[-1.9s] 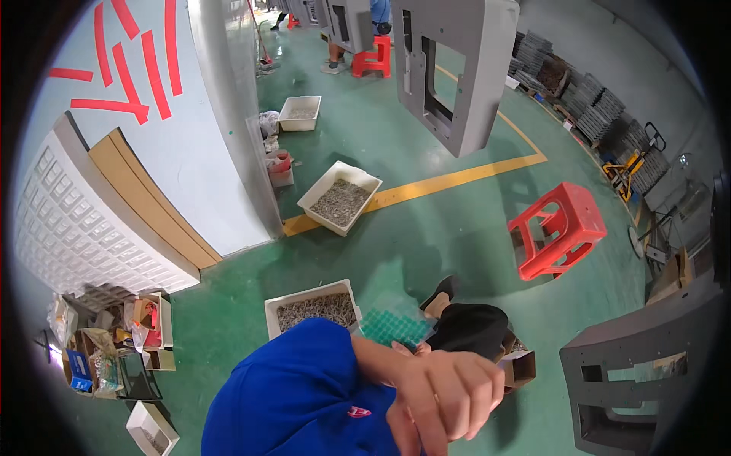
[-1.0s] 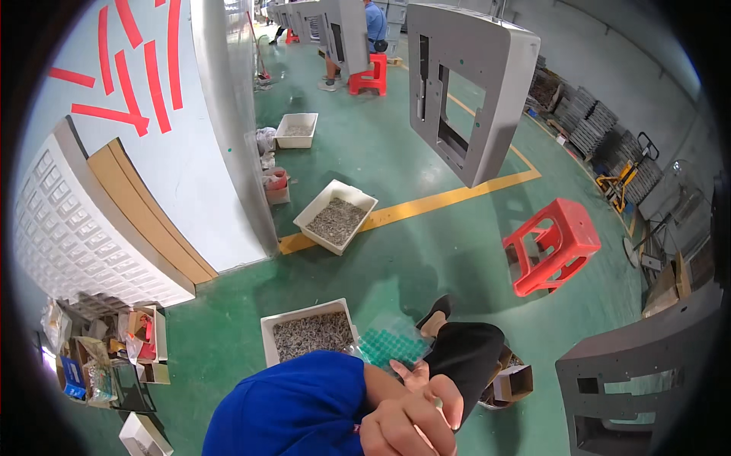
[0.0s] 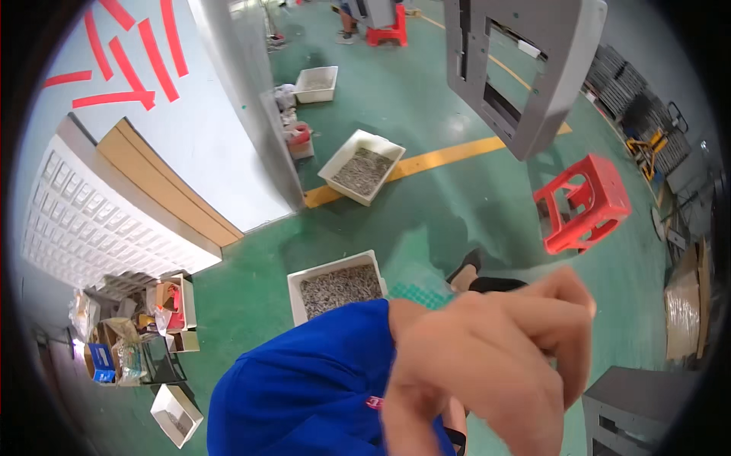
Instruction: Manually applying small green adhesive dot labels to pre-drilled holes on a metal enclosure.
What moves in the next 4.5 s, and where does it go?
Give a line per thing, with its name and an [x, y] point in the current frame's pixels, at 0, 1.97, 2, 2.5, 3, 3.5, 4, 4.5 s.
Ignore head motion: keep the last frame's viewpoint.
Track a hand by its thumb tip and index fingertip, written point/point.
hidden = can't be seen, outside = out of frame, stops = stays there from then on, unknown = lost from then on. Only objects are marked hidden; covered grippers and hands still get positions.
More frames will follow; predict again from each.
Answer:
clear sheets of green dot stickers: [418, 294] [417, 326] [416, 326] [418, 353] [420, 311] [424, 315] [410, 309] [409, 308]
gray metal enclosure: [520, 66] [563, 105] [560, 104] [590, 110] [566, 111] [532, 92] [556, 142] [570, 166]
left hand: outside [590, 225]/[584, 181] [589, 216]/[576, 163] [606, 212]/[586, 156] [528, 185]/[498, 118] [514, 173]/[466, 105] [501, 147]/[493, 86] [509, 167]/[510, 107]

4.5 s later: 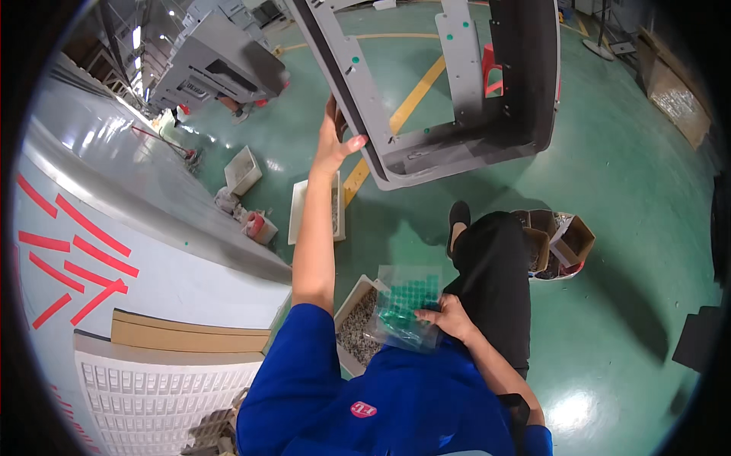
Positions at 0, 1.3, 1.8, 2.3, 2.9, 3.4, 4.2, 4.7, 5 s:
clear sheets of green dot stickers: [407, 306] [403, 304] [405, 304] [411, 307] [412, 298] [418, 294] stops
gray metal enclosure: [434, 80] [435, 73] [485, 87] [524, 63] [583, 65] [632, 93] [655, 150] [640, 128] [640, 128]
left hand: [366, 139]/[341, 87] [378, 133]/[339, 78] [433, 140]/[389, 74] [512, 160]/[455, 87] [561, 198]/[532, 132] [553, 226]/[558, 181] [551, 228]/[539, 179] [550, 230]/[550, 192] [546, 234]/[546, 213]
right hand: [417, 312]/[420, 311] [412, 312]/[418, 312] [412, 313]/[417, 311] [412, 311]/[416, 309] [421, 310]/[418, 297] [443, 308]/[443, 295] [445, 309]/[444, 297] stops

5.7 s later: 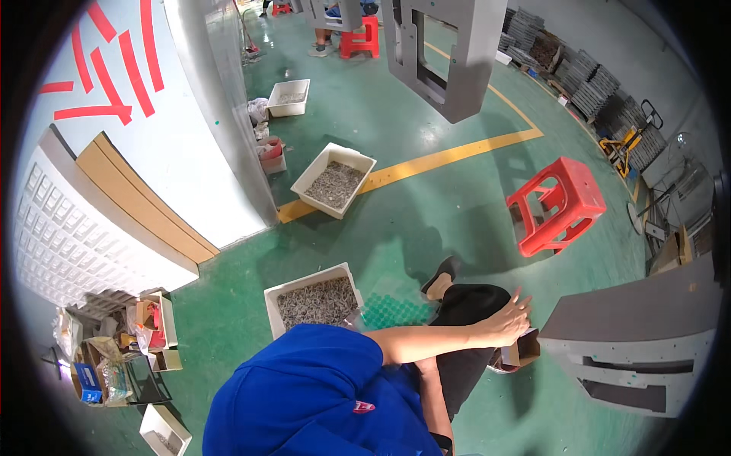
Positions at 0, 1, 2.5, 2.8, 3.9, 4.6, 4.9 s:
gray metal enclosure: [442, 51] [442, 51] [497, 74] [423, 81] [459, 103] [467, 106] [472, 86]
left hand: [517, 330]/[517, 322] [521, 330]/[522, 322] [508, 143]/[489, 124] [410, 130]/[397, 116] [414, 112]/[402, 78] [423, 119]/[413, 83] [445, 126]/[420, 81]
right hand: [402, 341]/[410, 329] [404, 337]/[408, 327] [396, 331]/[398, 328] [390, 329]/[392, 327] stops

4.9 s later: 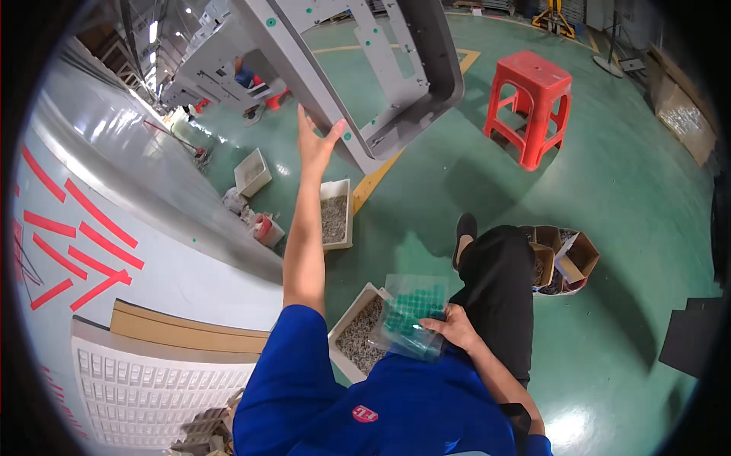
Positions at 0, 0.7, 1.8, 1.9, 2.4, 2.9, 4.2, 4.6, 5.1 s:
clear sheets of green dot stickers: [412, 315] [412, 315] [417, 321] [417, 321] [429, 340] [428, 340] [424, 305] stops
gray metal enclosure: [354, 68] [416, 57] [540, 73] [532, 79] [470, 68] [489, 68] [570, 111] [535, 113] [550, 121]
left hand: [345, 123]/[303, 103] [437, 149]/[392, 117] [504, 176]/[499, 146] [509, 166]/[497, 125] [482, 91]/[450, 89] [493, 78]/[459, 100] [532, 129]/[548, 141] [505, 118]/[520, 129] [521, 165]/[525, 156]
right hand: [422, 323]/[425, 321] [423, 320]/[427, 317] [419, 322]/[425, 321] [419, 321]/[423, 320] [421, 321]/[424, 316] [420, 321]/[424, 318] [444, 324]/[446, 303] [445, 321]/[449, 298] [446, 319]/[446, 304]

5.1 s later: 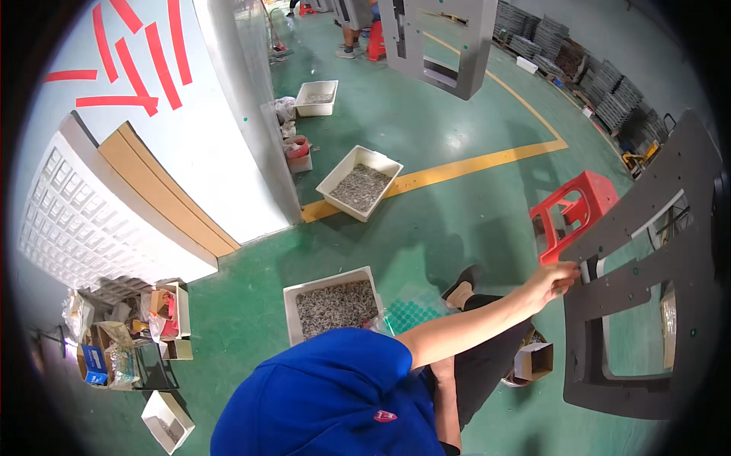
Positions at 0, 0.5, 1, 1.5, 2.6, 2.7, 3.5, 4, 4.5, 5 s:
clear sheets of green dot stickers: [411, 317] [418, 318] [465, 319] [497, 327] [499, 312] [502, 310] [520, 309] [508, 332] [495, 352] [490, 355]
gray metal enclosure: [645, 279] [621, 402] stops
left hand: [570, 270]/[575, 265] [553, 316]/[557, 315] [530, 289]/[534, 286] [510, 314]/[516, 288] [512, 286]/[514, 274] [513, 282]/[513, 270] [511, 275]/[505, 267] [505, 251]/[523, 214] [499, 279]/[526, 222] [499, 281]/[528, 243]
right hand: [424, 343]/[431, 331] [422, 344]/[424, 336] [455, 327]/[452, 328] [487, 335]/[490, 335] [449, 336]/[448, 335] [448, 336]/[455, 328] [502, 345]/[501, 346] [526, 350]/[528, 345] [523, 358]/[527, 345] [508, 353]/[515, 342]

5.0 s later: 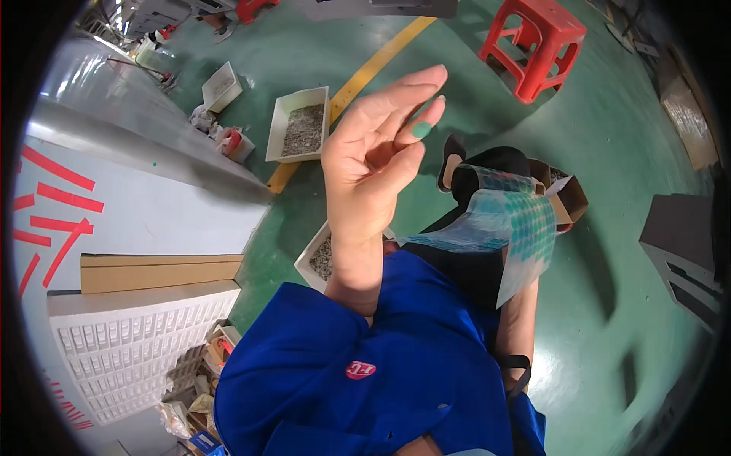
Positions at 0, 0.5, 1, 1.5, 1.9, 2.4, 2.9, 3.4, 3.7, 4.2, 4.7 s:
clear sheets of green dot stickers: [503, 226] [503, 214] [446, 219] [417, 211] [421, 210] [418, 211] [414, 215] [414, 213] [406, 210] stops
gray metal enclosure: [383, 8] [383, 8] [383, 8] [383, 8] outside outside outside outside outside outside outside
left hand: [424, 146]/[419, 77] [417, 105]/[425, 93] [432, 108]/[442, 101] [501, 50]/[504, 34] [526, 12]/outside [513, 51]/[485, 27] [311, 70]/[303, 44] [299, 40]/[308, 25] [342, 24]/[343, 6] [347, 11]/outside [387, 16]/[390, 6]
right hand: [522, 215]/[523, 198] [522, 209]/[522, 195] [476, 210]/[475, 205] [447, 225]/[448, 218] [443, 226]/[445, 217] [445, 228]/[444, 221] [444, 229]/[442, 220] stops

